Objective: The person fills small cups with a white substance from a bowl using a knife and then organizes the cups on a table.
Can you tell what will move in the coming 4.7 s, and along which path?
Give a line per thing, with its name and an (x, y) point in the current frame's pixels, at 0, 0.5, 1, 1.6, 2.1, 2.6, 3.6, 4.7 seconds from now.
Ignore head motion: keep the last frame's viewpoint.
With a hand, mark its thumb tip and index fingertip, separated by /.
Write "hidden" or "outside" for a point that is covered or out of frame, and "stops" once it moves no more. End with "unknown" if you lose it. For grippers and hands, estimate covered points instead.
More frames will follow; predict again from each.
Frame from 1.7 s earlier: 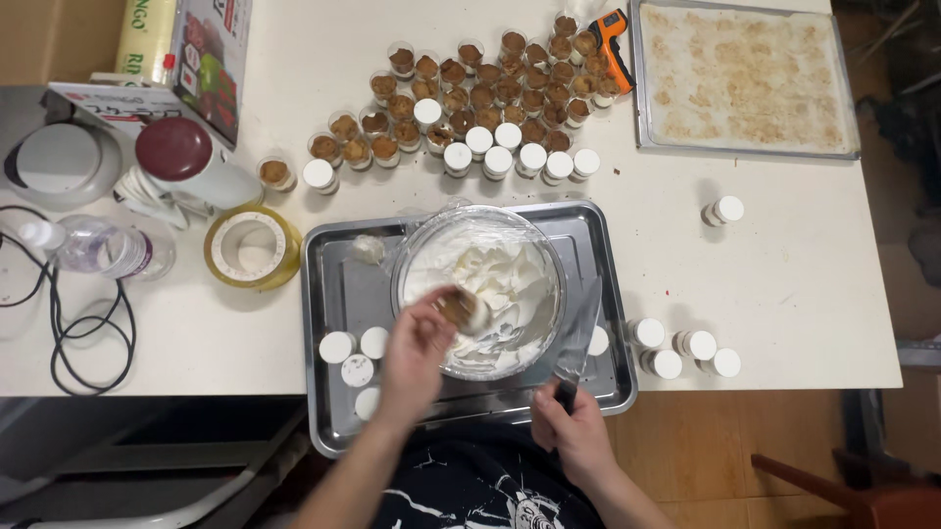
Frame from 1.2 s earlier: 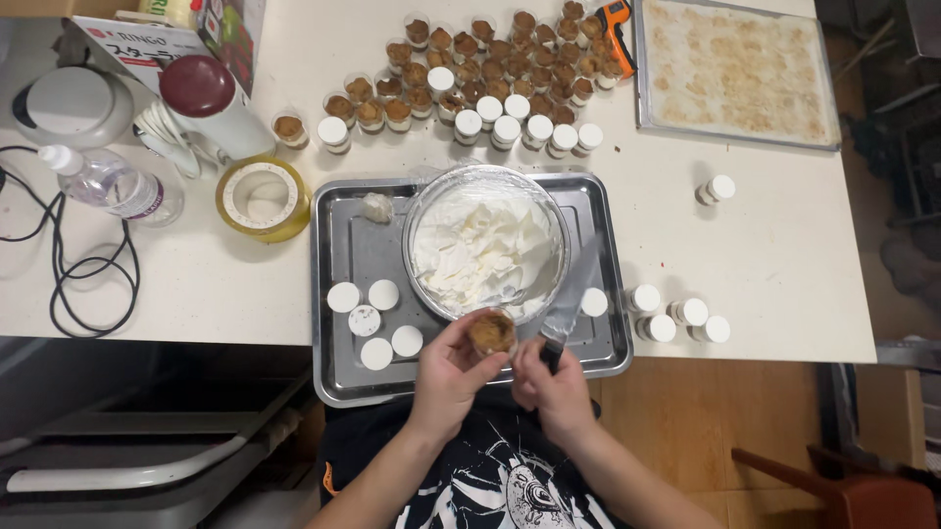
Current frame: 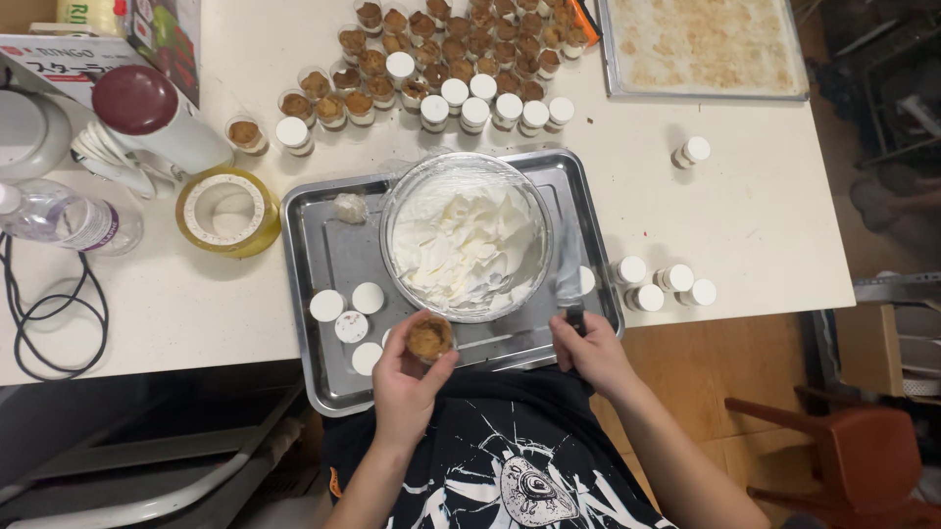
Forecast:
black-handled knife: (570, 279) (593, 280) (578, 288) (567, 302) (565, 267) (476, 201) (427, 234) (467, 198)
brown-topped dessert cup: (428, 339) (446, 346) (461, 353) (473, 371) (529, 383) (477, 308) (442, 323) (474, 290)
left hand: (455, 356)/(430, 315) (470, 365)/(450, 322) (484, 373)/(465, 329) (492, 392)/(478, 341) (530, 419)/(545, 365) (491, 341)/(496, 289) (452, 296)/(459, 287) (483, 306)/(479, 272)
right hand: (553, 319)/(559, 343) (568, 328)/(568, 337) (566, 338)/(560, 348) (558, 355)/(559, 385) (548, 311)/(520, 330) (566, 161)/(560, 141) (555, 286)/(553, 285) (562, 297)/(560, 292)

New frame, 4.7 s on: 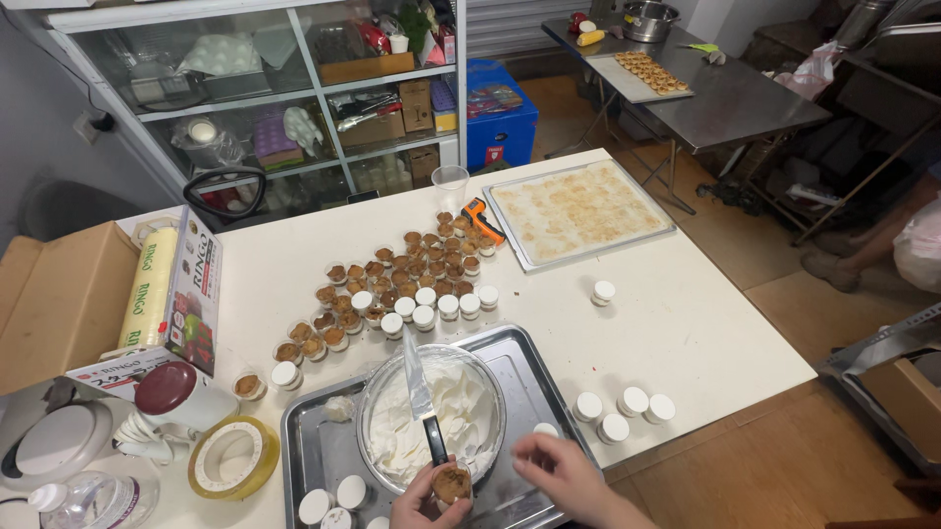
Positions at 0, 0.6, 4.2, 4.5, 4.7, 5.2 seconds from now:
black-handled knife: (422, 397) (416, 408) hidden (391, 410) (455, 405) (426, 463)
brown-topped dessert cup: (451, 486) (449, 495) hidden hidden (481, 503) outside
right hand: (516, 465)/(516, 461) (469, 258)/(490, 192) (503, 468)/(489, 451) (500, 471)/(489, 455) (557, 381)/(554, 365) (505, 297)/(509, 294)

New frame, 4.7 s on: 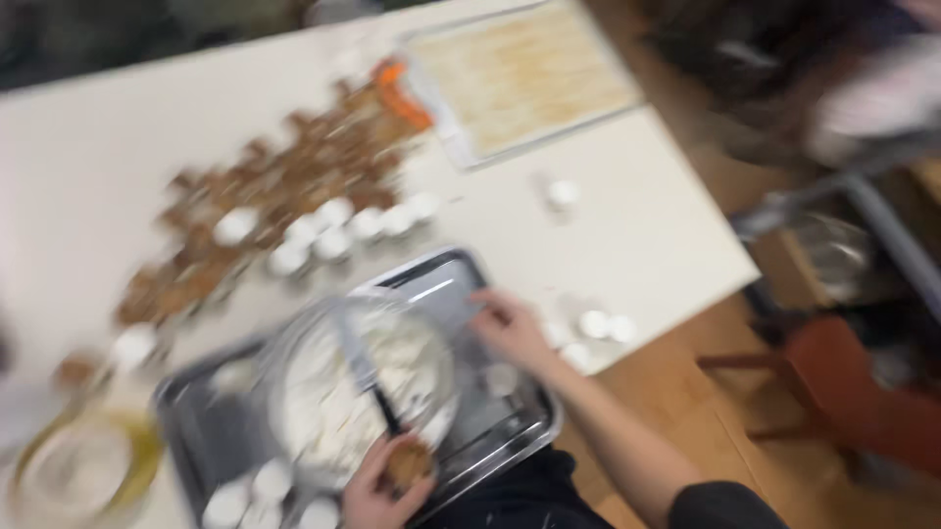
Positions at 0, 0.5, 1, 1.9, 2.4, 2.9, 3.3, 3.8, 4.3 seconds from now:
black-handled knife: (362, 367) (337, 434) (319, 424) (322, 455) (323, 446) (328, 441) stops
brown-topped dessert cup: (407, 464) outside (383, 518) outside outside outside outside outside outside
white-topped dessert cup: (422, 207) (386, 245) (348, 276) (346, 293) stops
white-topped dessert cup: (397, 220) (397, 220) (320, 300) (325, 315) stops
white-topped dessert cup: (368, 223) (368, 223) (316, 273) (317, 285) stops
bunch of brown-topped dessert cups: (368, 159) (368, 159) (368, 159) (347, 207) (386, 212) (410, 222) (426, 222) (420, 222) (438, 218)
brown-topped dessert cup: hidden hidden hidden (320, 234) (359, 241) (349, 246) stops
left hand: (427, 481)/(413, 441) outside/(405, 496) outside/(383, 481) (385, 515)/(391, 503) (384, 514)/(393, 502) (380, 513)/(392, 498) (383, 509)/(390, 498) stops
right hand: (475, 324)/(469, 306) (402, 228)/(406, 221) (379, 245)/(374, 250) (321, 231)/(324, 190) (369, 241)/(368, 203) (396, 252)/(393, 216) (409, 244)/(412, 214) (406, 249)/(409, 216) (418, 258)/(418, 214)

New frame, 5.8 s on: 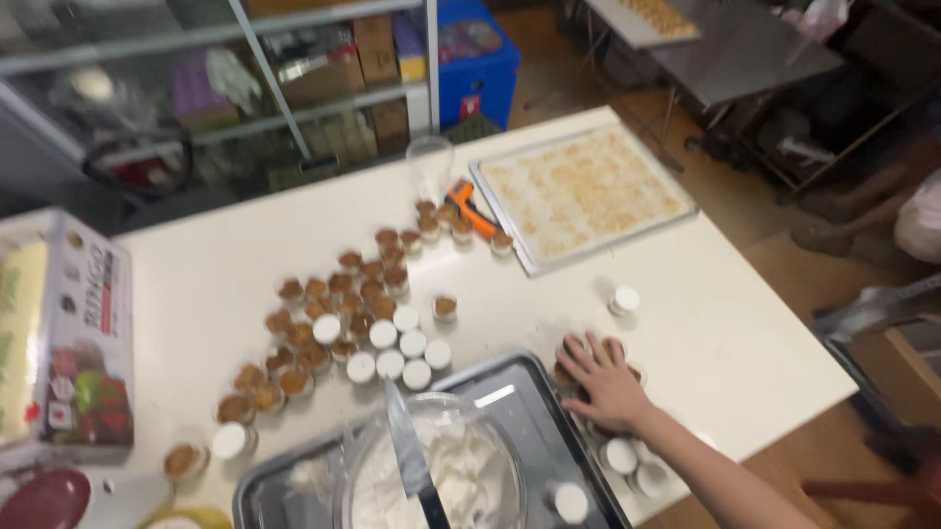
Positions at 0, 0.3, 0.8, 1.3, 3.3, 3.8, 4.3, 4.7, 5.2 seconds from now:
black-handled knife: (413, 463) (400, 473) (381, 491) (392, 484) hidden hidden (354, 514) (358, 517) outside
brown-topped dessert cup: (444, 309) (444, 309) (440, 302) (546, 323) hidden hidden hidden hidden hidden
bunch of brown-topped dessert cups: (448, 222) (448, 222) (448, 222) (448, 222) (426, 215) (428, 213) (466, 261) (514, 292) (550, 316)
left hand: (481, 510)/(485, 486) outside/(469, 520) outside outside unknown
right hand: (565, 407)/(560, 353) (493, 361)/(493, 308) (431, 300)/(423, 272) (535, 317)/(527, 290) (409, 255)/(410, 218) (410, 242)/(414, 209) (446, 287)/(443, 248) (491, 322)/(488, 279) (524, 339)/(523, 297)

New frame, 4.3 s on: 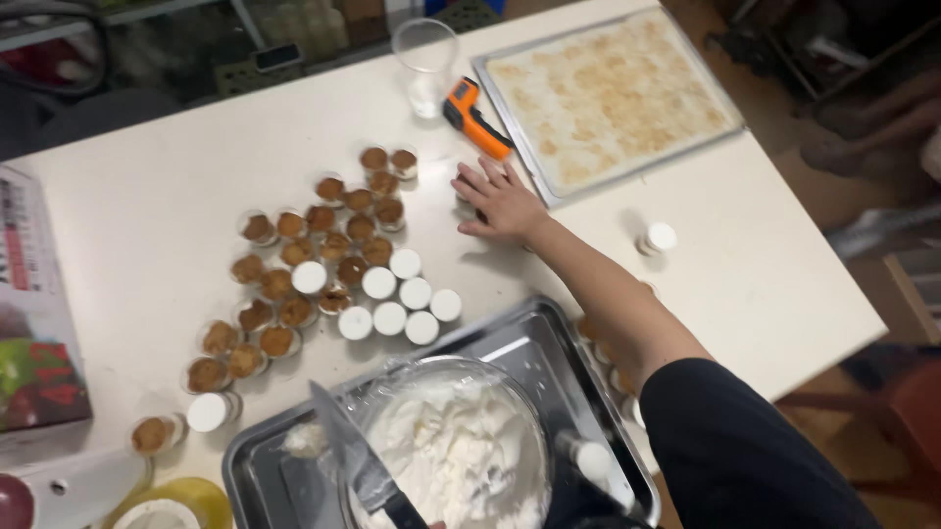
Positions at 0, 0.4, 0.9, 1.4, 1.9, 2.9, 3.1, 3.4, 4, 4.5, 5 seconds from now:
black-handled knife: (368, 473) (372, 475) (349, 491) (398, 499) outside outside outside outside outside outside outside
white-topped dessert cup: (666, 429) (666, 429) (666, 429) (666, 429) (671, 453) (603, 460) stops
white-topped dessert cup: (697, 384) (697, 384) (697, 384) (697, 384) (697, 384) (656, 405) (568, 391) (556, 392) stops
white-topped dessert cup: (725, 399) (725, 399) (725, 399) (725, 399) (725, 399) (725, 399) (725, 399) (711, 390) (679, 370) (546, 336) (546, 336)
bunch of brown-topped dessert cups: (493, 198) (547, 236) (579, 261) (590, 264) stops
left hand: (445, 522)/(436, 481) outside/(464, 484) outside outside outside outside outside outside outside outside outside
right hand: (461, 225)/(457, 177) (512, 268)/(509, 217) (549, 288)/(549, 240) (730, 442)/(771, 408) (675, 482)/(697, 453) (647, 433)/(683, 369) (572, 430)/(573, 359) (686, 404)/(717, 344) (672, 408)/(717, 339) (614, 377)/(619, 308) (692, 446)/(647, 408)

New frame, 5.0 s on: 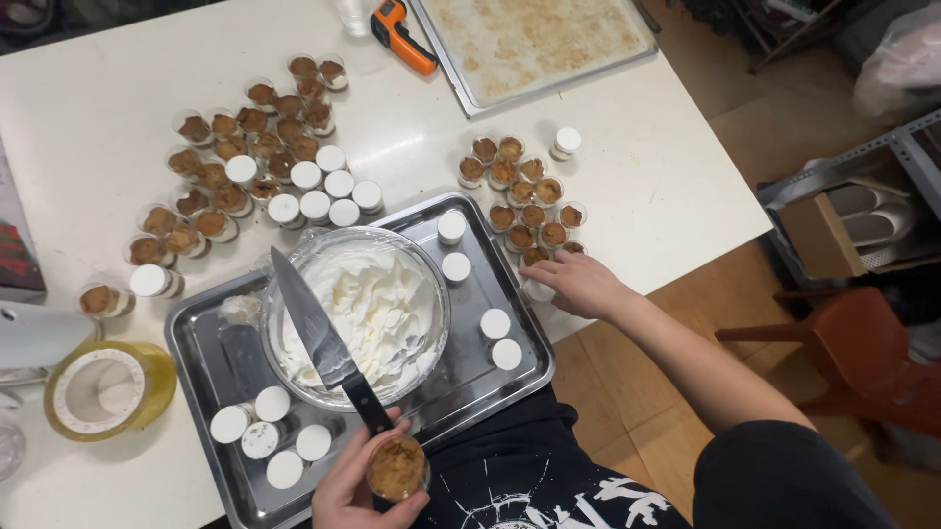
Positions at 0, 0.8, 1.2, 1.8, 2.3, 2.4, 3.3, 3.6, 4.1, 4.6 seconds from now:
black-handled knife: (331, 353) (340, 353) (326, 371) (334, 334) (327, 338) (320, 342) (428, 322) (477, 331) (441, 308) (429, 316)
brown-topped dessert cup: (397, 469) (403, 471) (391, 480) (388, 434) (382, 438) (378, 443) (458, 429) (490, 447) (360, 465) (360, 482)
white-topped dessert cup: (540, 287) (500, 280) (488, 285) stops
white-topped dessert cup: (566, 141) (566, 141) (566, 141) (543, 145) (418, 179) (406, 193) (420, 226) stops
left hand: (423, 495)/(399, 431) (429, 499)/(406, 435) (385, 445)/(393, 428) (410, 455)/(386, 401) (403, 463)/(378, 405) (401, 467)/(374, 410) (475, 458)/(454, 401) (507, 482)/(488, 416) (393, 483)/(349, 435) (391, 499)/(349, 449)
right hand: (560, 301)/(523, 270) (509, 298)/(484, 255) (556, 176)/(571, 159) (546, 159)/(573, 124) (441, 201)/(429, 151) (427, 214)/(410, 166) (493, 343)/(462, 348) (489, 386)/(460, 382) (481, 322)/(483, 308) (471, 293)/(489, 292)

